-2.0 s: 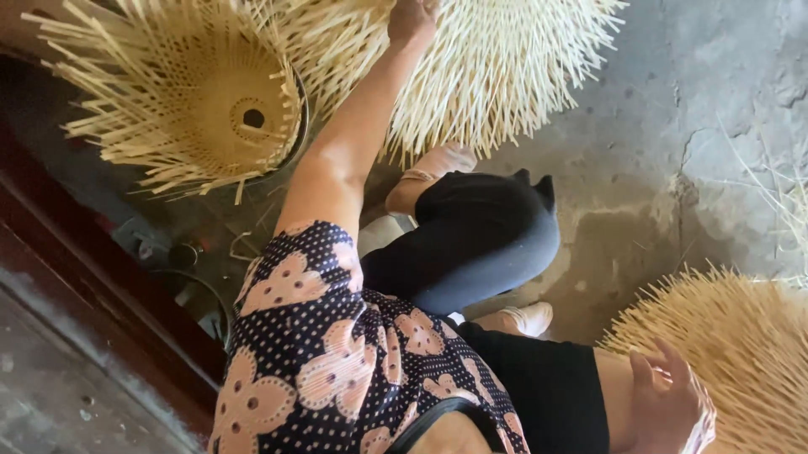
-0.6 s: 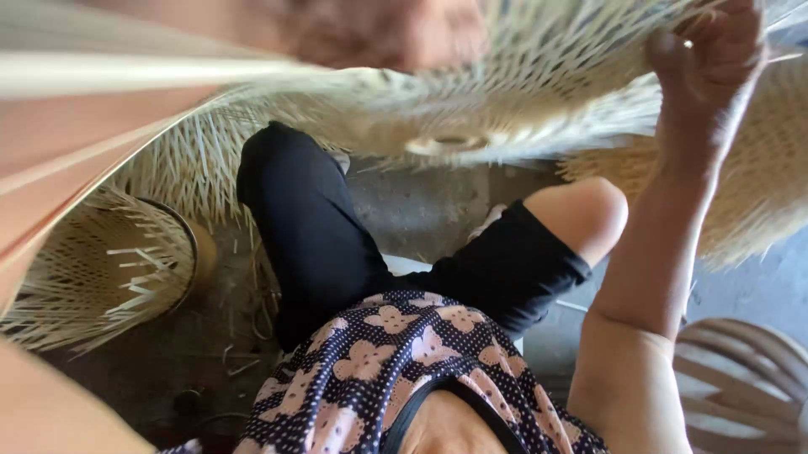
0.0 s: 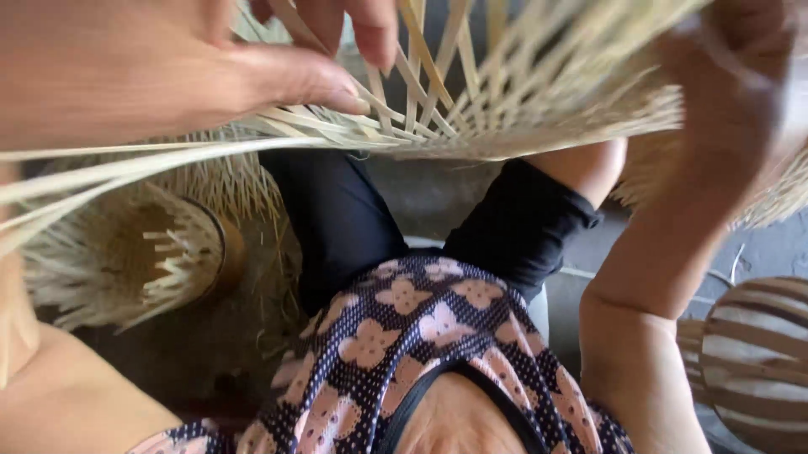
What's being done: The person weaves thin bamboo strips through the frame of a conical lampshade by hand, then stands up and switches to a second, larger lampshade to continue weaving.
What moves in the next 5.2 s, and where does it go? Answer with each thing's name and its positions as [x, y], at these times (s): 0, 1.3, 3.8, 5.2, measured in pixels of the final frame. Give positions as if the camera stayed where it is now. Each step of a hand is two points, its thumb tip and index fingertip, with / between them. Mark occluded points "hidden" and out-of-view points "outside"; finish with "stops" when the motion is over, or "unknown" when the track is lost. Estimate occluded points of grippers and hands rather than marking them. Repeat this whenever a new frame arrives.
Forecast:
conical woven bamboo lampshade with long loose strips: [505, 95] [528, 97] [524, 115] [535, 116]
left hand: [356, 98]/[366, 67] [526, 26]/outside [560, 50]/outside [577, 30]/[592, 1]
right hand: [642, 51]/[652, 57] [652, 37]/outside [636, 24]/outside [577, 124]/[657, 72]

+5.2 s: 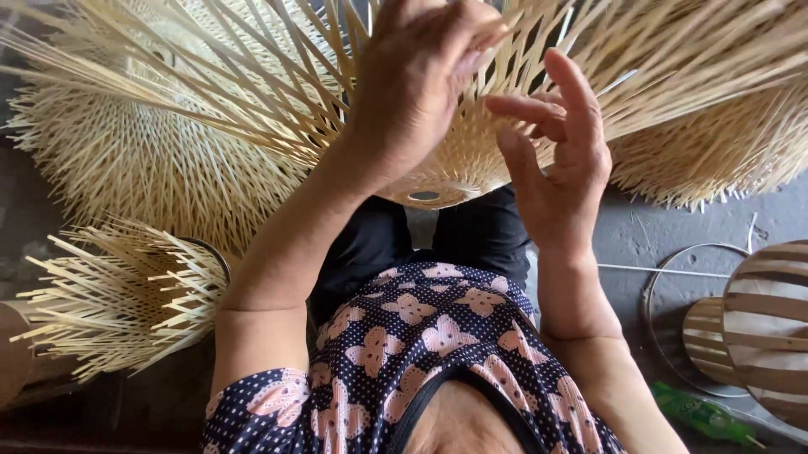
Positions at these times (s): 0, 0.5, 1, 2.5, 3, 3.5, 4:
conical woven bamboo lampshade with long loose strips: [473, 120] [485, 116] [481, 123] [477, 136] [471, 128] [445, 113] [434, 116]
left hand: [494, 39]/[497, 13] [487, 52]/[487, 8] [485, 44]/[468, 19] [507, 91]/[504, 90] [489, 83]/[467, 78] [397, 60]/[354, 8] [402, 49]/outside
right hand: [510, 121]/[566, 65] [530, 100]/[579, 50] [533, 35]/outside [485, 22]/outside [479, 33]/outside [492, 9]/[549, 27] [502, 8]/[531, 21]

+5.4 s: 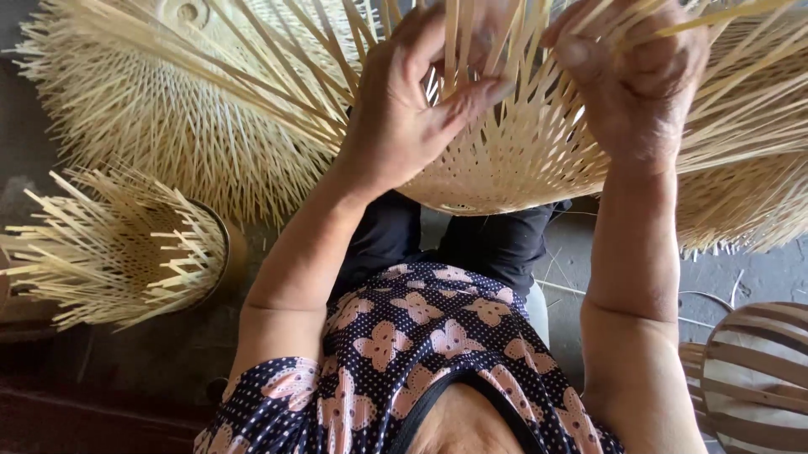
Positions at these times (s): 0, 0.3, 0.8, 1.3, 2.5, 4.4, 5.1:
conical woven bamboo lampshade with long loose strips: [505, 132] [513, 130] [518, 136] [514, 137] [499, 131] [545, 81] [514, 122]
left hand: [508, 77]/[482, 7] [503, 87]/[493, 65] [520, 89]/[513, 83] [527, 87]/[516, 84] [497, 82]/[491, 76] outside [499, 64]/[503, 17]
right hand: [560, 31]/[586, 46] [560, 36]/[603, 62] [538, 43]/[542, 46] [542, 45]/[547, 24] [526, 43]/outside outside [619, 17]/[619, 8]

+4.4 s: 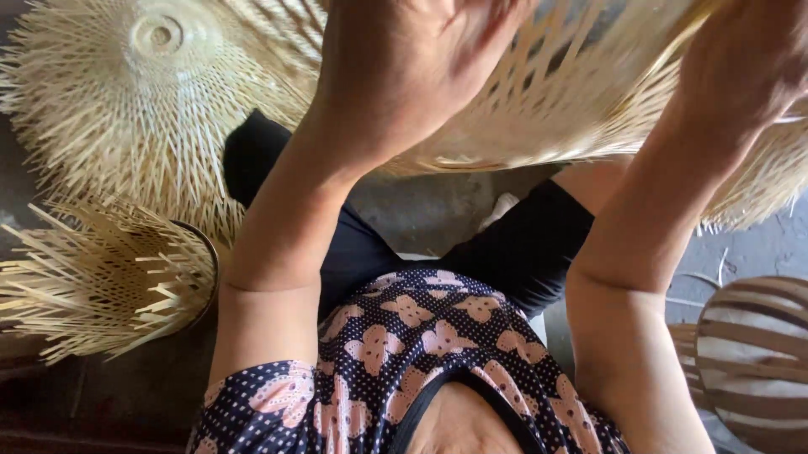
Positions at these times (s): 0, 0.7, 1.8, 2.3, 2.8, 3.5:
conical woven bamboo lampshade with long loose strips: [530, 88] [502, 128] [511, 133] [505, 132] [465, 150] [486, 133]
left hand: [518, 8]/outside [485, 73]/[485, 30] [502, 78]/[493, 72] [517, 97]/[502, 16] [507, 99]/[528, 95] [515, 84]/[502, 43]
right hand: outside [596, 26]/[597, 17] [589, 31]/[597, 47] [580, 41]/[579, 44] [563, 14]/[554, 14] [582, 72]/[587, 70]

